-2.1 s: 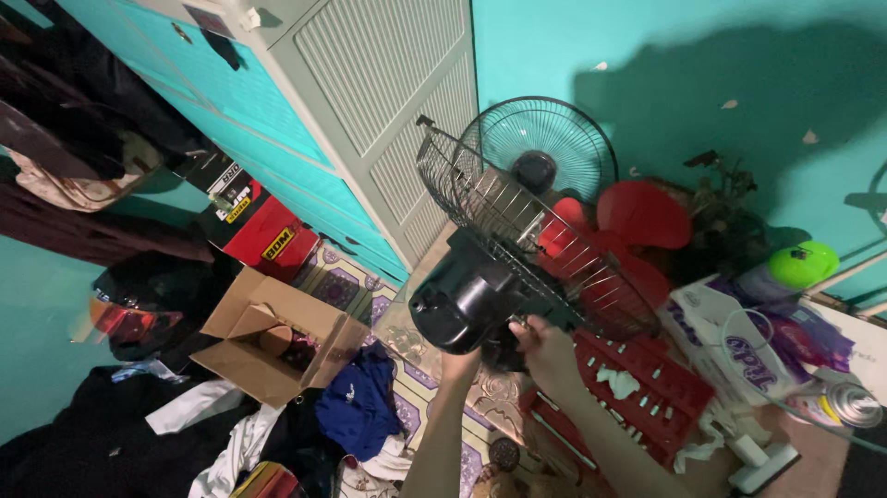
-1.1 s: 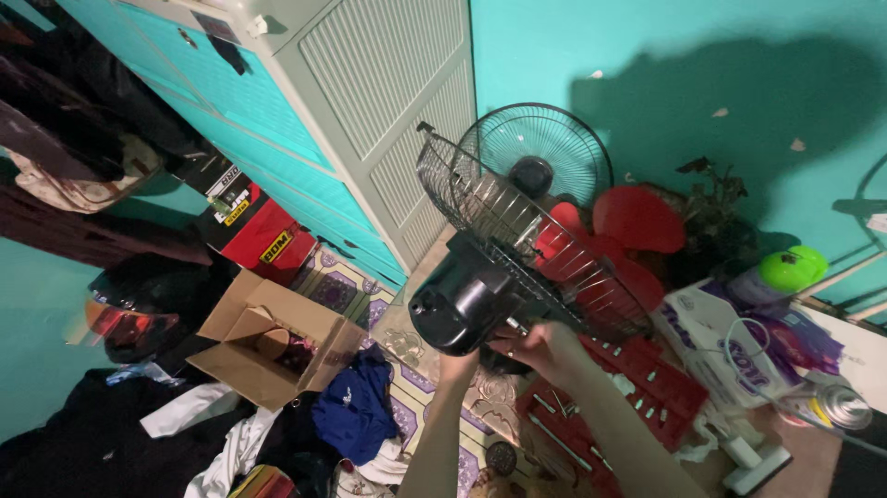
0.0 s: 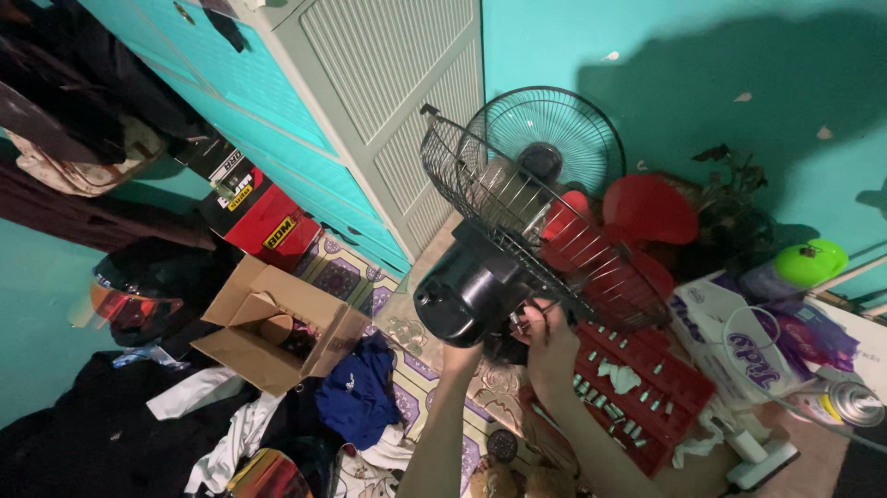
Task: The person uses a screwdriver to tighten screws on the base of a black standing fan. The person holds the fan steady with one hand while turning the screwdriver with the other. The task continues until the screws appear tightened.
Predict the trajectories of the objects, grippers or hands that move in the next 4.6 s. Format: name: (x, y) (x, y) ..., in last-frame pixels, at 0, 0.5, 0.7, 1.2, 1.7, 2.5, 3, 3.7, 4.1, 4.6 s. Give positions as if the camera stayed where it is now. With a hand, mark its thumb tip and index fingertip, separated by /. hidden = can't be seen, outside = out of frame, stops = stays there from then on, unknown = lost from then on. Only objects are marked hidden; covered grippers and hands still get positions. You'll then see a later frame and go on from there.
black standing fan: (492, 259) (491, 262) (490, 262) (493, 262) (482, 270) (480, 269) stops
metal socket screwdriver: (521, 321) (514, 323) (510, 325) (516, 327) (516, 325) (503, 339) (516, 325) (521, 321) (513, 339) (510, 340)
right hand: (532, 308)/(527, 302) (518, 318)/(520, 303) (504, 336)/(510, 306) (525, 331)/(524, 333) (524, 321)/(526, 324) (520, 339)/(516, 319) (524, 332)/(523, 320) (530, 333)/(528, 320) (525, 326)/(515, 329) (529, 313)/(512, 330)

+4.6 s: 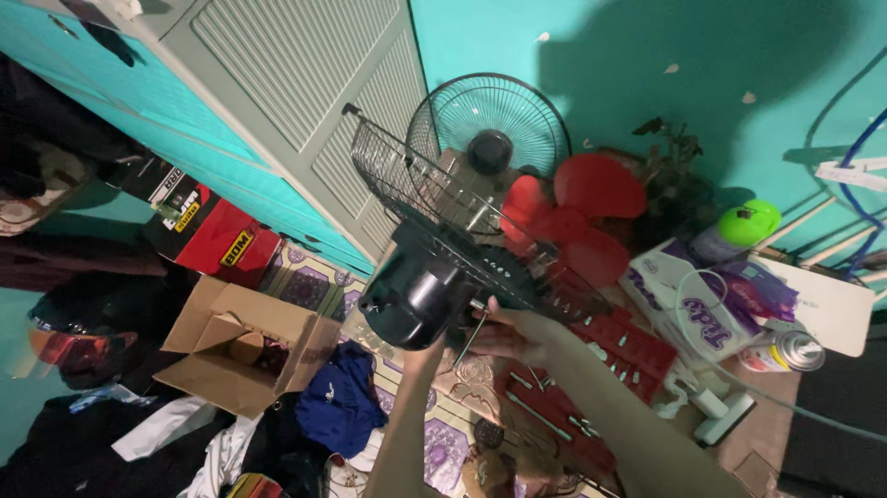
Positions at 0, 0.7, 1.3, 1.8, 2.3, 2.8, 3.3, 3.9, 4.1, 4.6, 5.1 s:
black standing fan: (434, 259) (436, 255) (442, 256) (454, 252) (449, 250) (439, 242) (451, 239) (443, 249) (447, 256) (445, 250) (445, 262)
metal socket screwdriver: (475, 329) (480, 307) (485, 311) (477, 323) (473, 319) (462, 311) (455, 314) (459, 315) (467, 324) (468, 322) (456, 333)
left hand: (448, 313)/(431, 291) (451, 318)/(440, 301) (449, 318)/(435, 297) (452, 315)/(439, 293) (465, 322)/(440, 289) (446, 322)/(370, 275) (445, 316)/(373, 265) (444, 323)/(370, 276) (454, 340)/(365, 282) (440, 345)/(363, 282) (439, 336)/(378, 282)
right hand: (491, 300)/(477, 318) (497, 293)/(479, 306) (487, 322)/(490, 303) (490, 324)/(486, 304) (477, 325)/(474, 306) (481, 320)/(466, 289) (484, 321)/(469, 293) (464, 323)/(466, 303) (469, 326)/(473, 308) (481, 313)/(487, 291) (476, 320)/(468, 316)

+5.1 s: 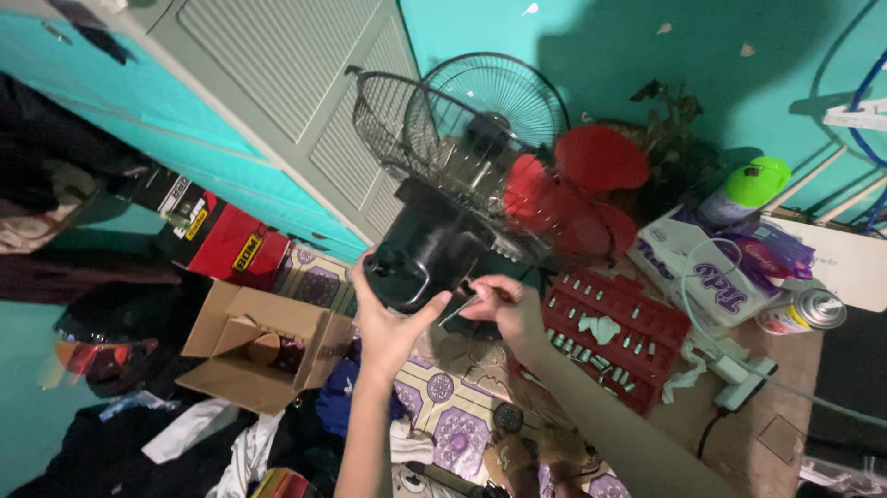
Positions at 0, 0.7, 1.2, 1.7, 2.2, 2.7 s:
metal socket screwdriver: (463, 303) (474, 313) (463, 297) (467, 291) (487, 272) (482, 280)
left hand: (445, 298)/(381, 249) (450, 299)/(380, 252) (449, 300)/(377, 251) (454, 289)/(387, 243) (460, 311)/(391, 236) (470, 295)/(397, 241)
right hand: (482, 287)/(474, 286) (485, 282)/(482, 281) (491, 310)/(456, 294) (501, 312)/(463, 307) (495, 278)/(488, 262) (499, 288)/(481, 272)

